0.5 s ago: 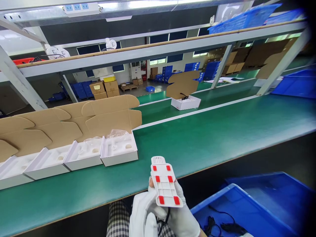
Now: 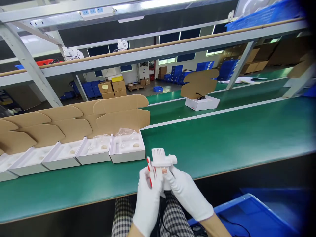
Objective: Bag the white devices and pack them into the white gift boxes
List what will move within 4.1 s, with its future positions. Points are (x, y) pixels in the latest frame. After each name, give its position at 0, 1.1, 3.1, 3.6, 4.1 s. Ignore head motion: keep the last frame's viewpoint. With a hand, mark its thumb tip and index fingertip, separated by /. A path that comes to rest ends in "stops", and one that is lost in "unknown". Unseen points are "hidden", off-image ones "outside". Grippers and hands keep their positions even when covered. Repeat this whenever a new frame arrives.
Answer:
white device with red pads: (160, 168) (156, 158) (145, 162) (148, 155) (134, 163)
clear plastic bag: (126, 133) (126, 133) (141, 156) (148, 152) (135, 159)
left hand: (158, 171)/(157, 167) (134, 151)/(140, 155) (137, 171)/(136, 176) (142, 183)/(143, 183) (131, 155)/(143, 159)
right hand: (162, 167)/(157, 170) (160, 164)/(146, 163) (155, 161)/(145, 173) unknown

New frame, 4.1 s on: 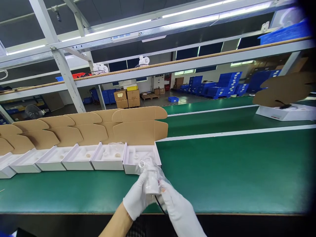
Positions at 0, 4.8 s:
right hand: (165, 189)/(161, 183) outside/(236, 213)

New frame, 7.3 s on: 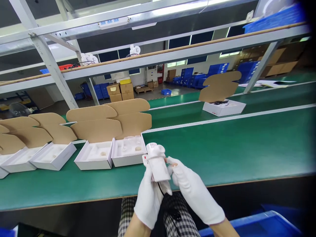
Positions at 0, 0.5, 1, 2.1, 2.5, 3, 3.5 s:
white device with red pads: (157, 163) (155, 171) (151, 165) (145, 160) (139, 160) (139, 161) (143, 152)
clear plastic bag: (132, 141) (132, 141) (132, 141) (134, 142) (132, 148) (137, 148) (143, 149)
left hand: (152, 162)/(162, 164) (150, 166)/(161, 175) (146, 163)/(154, 166) (131, 145)/(132, 147) (130, 159)/(136, 158) (129, 165)/(132, 166) (138, 168)/(141, 173)
right hand: (172, 165)/(162, 160) (160, 178)/(156, 167) (154, 171)/(149, 164) (147, 166)/(149, 155) (142, 164)/(140, 161) (146, 158)/(139, 167) (140, 161)/(138, 167)

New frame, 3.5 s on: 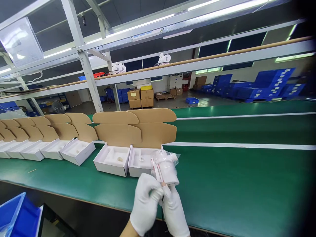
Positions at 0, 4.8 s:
left hand: (160, 187)/(162, 194) outside
right hand: (161, 178)/(158, 184) outside

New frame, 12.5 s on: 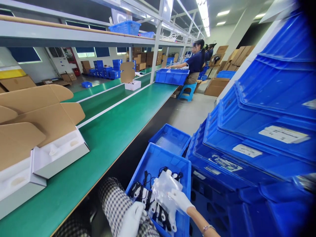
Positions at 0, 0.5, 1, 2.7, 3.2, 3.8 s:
white device with red pads: hidden hidden hidden hidden (141, 179) (96, 195)
stack of clear plastic bags: (166, 192) (167, 193) (163, 198) (149, 203) stops
clear plastic bag: hidden hidden (146, 198) (108, 221) (107, 227) outside
left hand: (142, 204)/(145, 208) (147, 200)/(151, 203) (155, 206)/(144, 192) (100, 208)/(101, 213) unknown
right hand: (166, 191)/(171, 197) (170, 191)/(173, 195) (144, 188)/(152, 193) unknown

